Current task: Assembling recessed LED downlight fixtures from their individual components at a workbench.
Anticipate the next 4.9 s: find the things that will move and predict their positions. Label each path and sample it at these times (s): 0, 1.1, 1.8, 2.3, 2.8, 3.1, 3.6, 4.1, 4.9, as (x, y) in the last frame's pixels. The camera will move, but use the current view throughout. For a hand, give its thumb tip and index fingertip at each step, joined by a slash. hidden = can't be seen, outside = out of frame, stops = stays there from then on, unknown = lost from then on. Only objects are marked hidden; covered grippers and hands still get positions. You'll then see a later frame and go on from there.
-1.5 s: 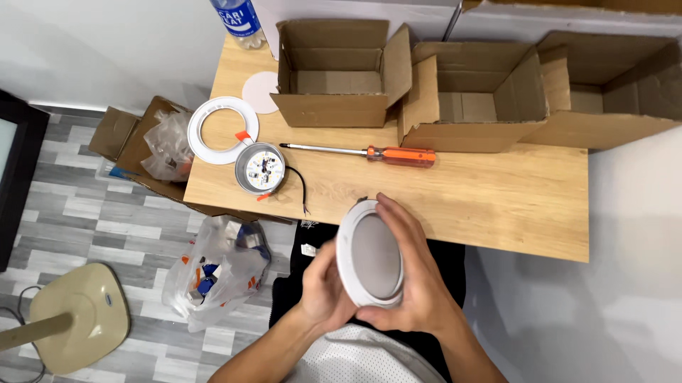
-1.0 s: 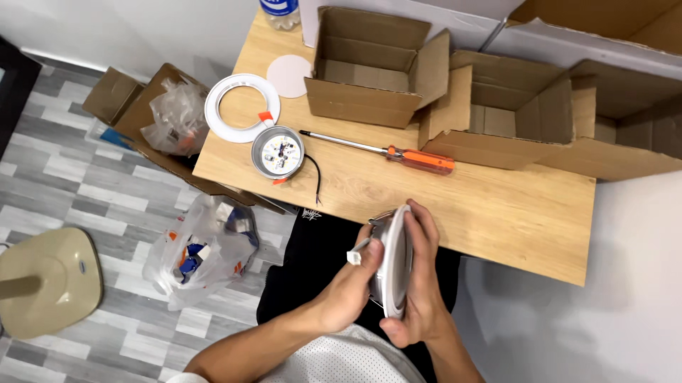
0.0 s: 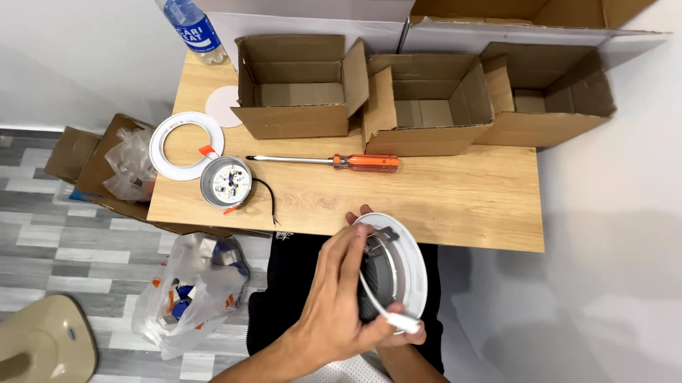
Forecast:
large white trim ring: (396, 266) (377, 217) (359, 219) (367, 220) stops
large frosted diffuser disc: hidden (355, 201) (345, 208) (375, 225) (376, 225) (370, 225) stops
dark grey ribbed downlight housing with white cable: (378, 274) (341, 221) (292, 257) (289, 258) (287, 259) (341, 283) (374, 226) (372, 205) (370, 204)
left hand: (402, 305)/(368, 233) (363, 235)/(332, 171) (307, 270)/(293, 210) (302, 274)/(291, 217) (308, 275)/(288, 214) (356, 301)/(345, 253) (349, 243)/(345, 185) (355, 237)/(346, 177) (347, 224)/(341, 180)
right hand: (394, 346)/(370, 280) (393, 219)/(423, 185) (325, 233)/(348, 171) (349, 247)/(361, 195) (351, 254)/(361, 201) (354, 287)/(360, 242) (409, 210)/(414, 199) (411, 185)/(412, 178) (399, 194)/(402, 174)

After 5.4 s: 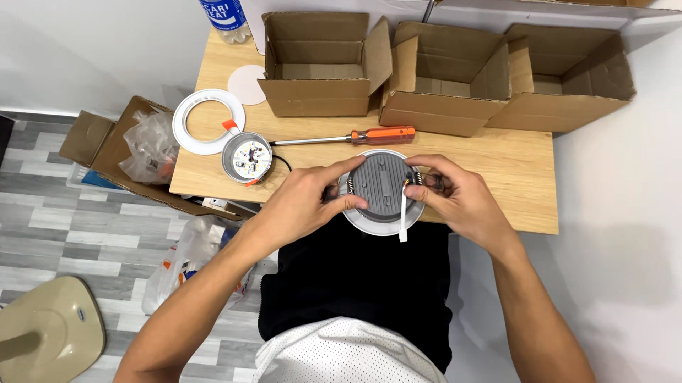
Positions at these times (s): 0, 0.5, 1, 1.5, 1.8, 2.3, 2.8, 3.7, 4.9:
dark grey ribbed downlight housing with white cable: (382, 186) (382, 188) (381, 187) (380, 189) (380, 189) (380, 189) (381, 188) (382, 189) (395, 199)
left hand: (364, 203)/(363, 160) (365, 205)/(365, 165) (363, 205)/(364, 164) (361, 222)/(361, 160) (360, 224)/(361, 162) (359, 224)/(359, 164) (359, 224)/(359, 165) (360, 224)/(360, 165) (379, 233)/(406, 176)
right hand: (403, 189)/(405, 162) (403, 196)/(404, 169) (402, 196)/(405, 170) (403, 196)/(405, 170) (403, 196)/(404, 171) (402, 197)/(403, 171) (403, 197)/(404, 173) (402, 199)/(405, 172) (429, 239)/(436, 220)

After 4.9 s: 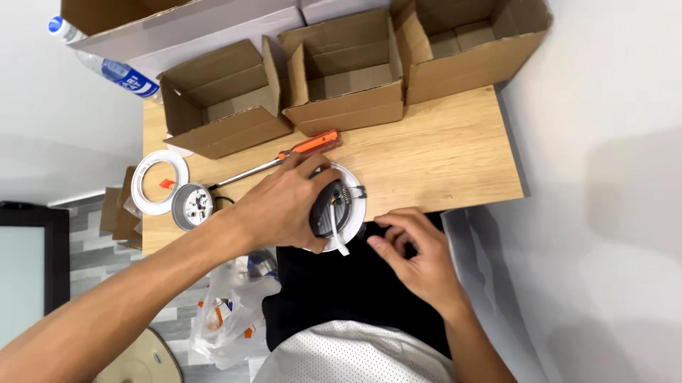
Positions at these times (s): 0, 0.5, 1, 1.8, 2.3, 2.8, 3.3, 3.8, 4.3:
large white trim ring: (337, 207) (361, 266) (346, 279) (350, 269) (370, 264) (378, 257) (356, 260) (342, 253) (321, 264)
dark grey ribbed downlight housing with white cable: (329, 209) (334, 268) (320, 278) (326, 273) (350, 268) (358, 260) (334, 265) (324, 258) (303, 262)
left hand: (319, 247)/(337, 181) (333, 312)/(351, 227) (328, 324)/(336, 239) (332, 316)/(341, 232) (354, 301)/(347, 222) (353, 300)/(350, 223) (327, 283)/(325, 217) (332, 289)/(328, 211) (296, 271)/(313, 222)
right hand: (373, 239)/(375, 218) (356, 332)/(358, 206) (337, 346)/(343, 228) (347, 318)/(354, 207) (339, 296)/(345, 201) (376, 245)/(373, 196) (329, 287)/(326, 210) (359, 284)/(348, 204) (327, 304)/(329, 215)

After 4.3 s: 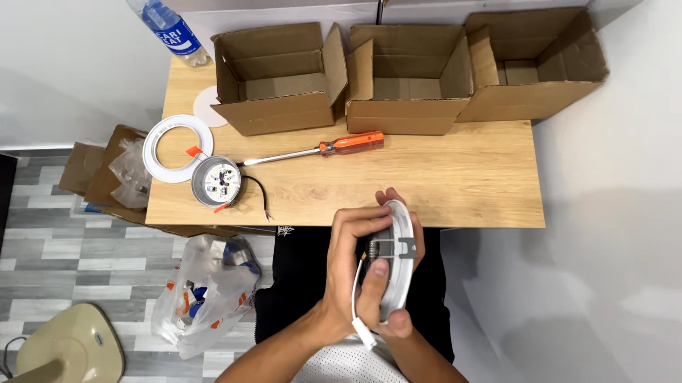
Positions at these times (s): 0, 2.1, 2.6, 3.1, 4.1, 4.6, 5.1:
large white trim ring: (399, 262) (332, 251) (308, 249) (287, 250) (152, 230) (100, 109) (157, 98)
large frosted diffuser disc: hidden (330, 251) (308, 248) (286, 248) (153, 228) (100, 109) (157, 98)
left hand: (385, 265)/(389, 218) (284, 280)/(304, 261) (276, 317)/(311, 286) (235, 243)/(274, 217) (73, 284)/(126, 197) (44, 103)/(75, 82) (124, 79)/(149, 91)

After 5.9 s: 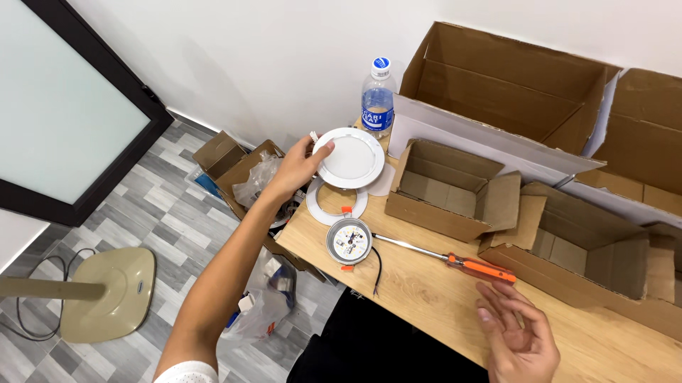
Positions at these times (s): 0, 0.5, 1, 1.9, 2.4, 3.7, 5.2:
large white trim ring: (348, 157) (352, 155) (348, 148) (335, 161) (343, 164) stops
large frosted diffuser disc: (348, 157) (352, 155) (349, 147) (334, 159) (343, 164) stops
small white trim ring: (337, 199) (337, 199) (321, 200) (269, 188) (272, 181) (297, 312) (297, 305)
small frosted diffuser disc: (383, 181) (383, 181) (383, 181) (383, 181) (383, 181) hidden (347, 206)
left hand: (329, 144)/(328, 150) (321, 157)/(319, 137) (313, 190)/(314, 171) (256, 183)/(272, 166) (258, 176)/(275, 163) (279, 292)/(293, 279) (274, 291)/(281, 288)
right hand: (480, 312)/(496, 302) (332, 201)/(331, 182) (337, 177)/(344, 169) (329, 184)/(339, 170) (378, 209)/(385, 206) (383, 218)/(385, 211) (362, 206)/(362, 207)

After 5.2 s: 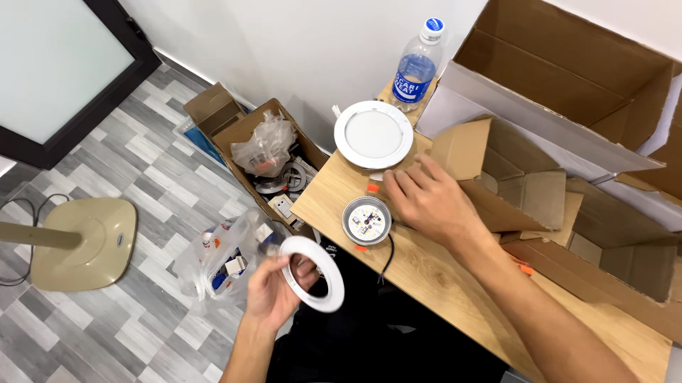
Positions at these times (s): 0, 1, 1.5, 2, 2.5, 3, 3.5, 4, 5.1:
small white trim ring: (311, 273) (484, 293) (484, 301) stops
small frosted diffuser disc: (379, 177) (539, 327) (511, 326) (490, 314) (487, 301) stops
small silver LED housing with orange clips: (367, 220) (367, 220) (367, 220) (367, 220) (367, 220) (367, 220) (367, 220) (405, 265) (486, 351)
left hand: (288, 257)/(295, 255) (476, 328)/(475, 262) (472, 344)/(480, 275) (476, 339)/(479, 278) (482, 335)/(476, 277) (477, 325)/(475, 274) (394, 248)/(367, 180) (416, 286)/(415, 228) (486, 351)/(494, 327)
right hand: (397, 178)/(396, 180) (523, 353)/(568, 329) (501, 354)/(522, 338) (484, 339)/(494, 328) (467, 331)/(488, 307) (465, 328)/(482, 301) (467, 326)/(487, 302) (471, 328)/(491, 308) (494, 375)/(503, 341)

